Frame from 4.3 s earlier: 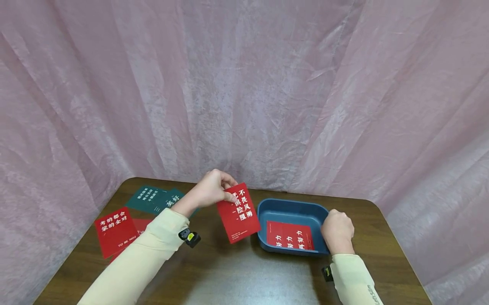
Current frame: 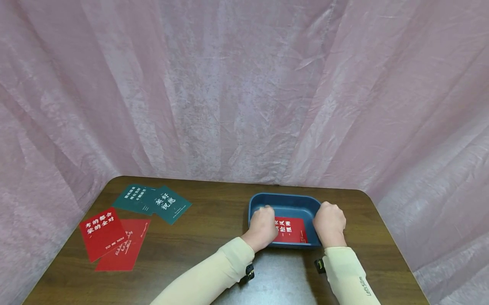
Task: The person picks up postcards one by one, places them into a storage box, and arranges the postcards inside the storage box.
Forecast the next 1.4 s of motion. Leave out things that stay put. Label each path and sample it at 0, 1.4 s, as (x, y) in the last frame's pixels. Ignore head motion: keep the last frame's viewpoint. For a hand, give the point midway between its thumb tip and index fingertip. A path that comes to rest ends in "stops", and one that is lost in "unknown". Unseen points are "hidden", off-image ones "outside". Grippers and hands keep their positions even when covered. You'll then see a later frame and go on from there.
left hand: (270, 220) (242, 190)

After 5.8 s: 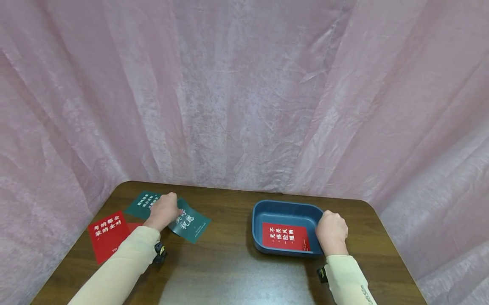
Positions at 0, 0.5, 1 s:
green postcard reading 美好祝愿: (187, 220) (195, 219) (202, 208)
left hand: (179, 208) (188, 202) (192, 198)

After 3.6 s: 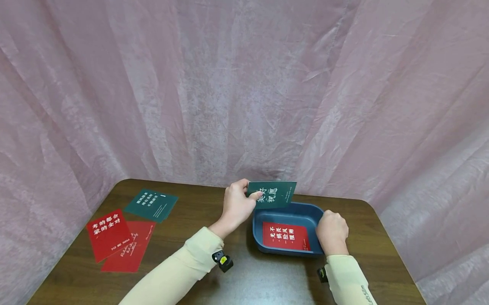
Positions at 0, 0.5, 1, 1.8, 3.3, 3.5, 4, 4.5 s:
green postcard reading 美好祝愿: (271, 195) (282, 204) (289, 214) (291, 225) (289, 234) stops
left hand: (254, 193) (269, 199) (277, 208) (281, 214) (274, 227) (273, 226) (275, 228) (259, 203)

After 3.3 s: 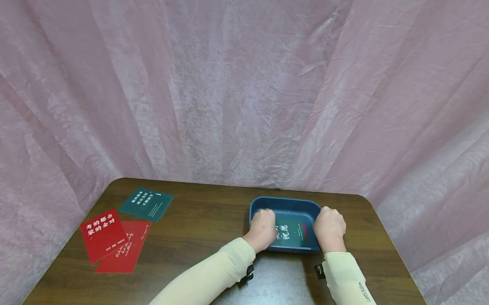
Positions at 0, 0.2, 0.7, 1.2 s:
left hand: (271, 225) (270, 224) (272, 225) (255, 201)

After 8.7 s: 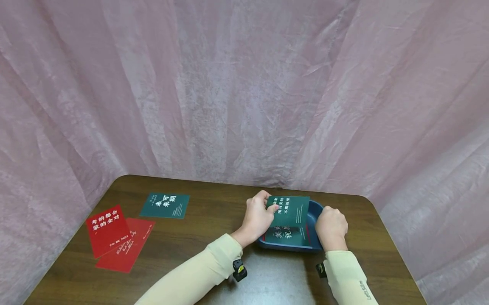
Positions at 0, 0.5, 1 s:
green postcard with three lines of small text: (287, 211) (288, 223) (288, 228)
left hand: (273, 203) (276, 211) (274, 217)

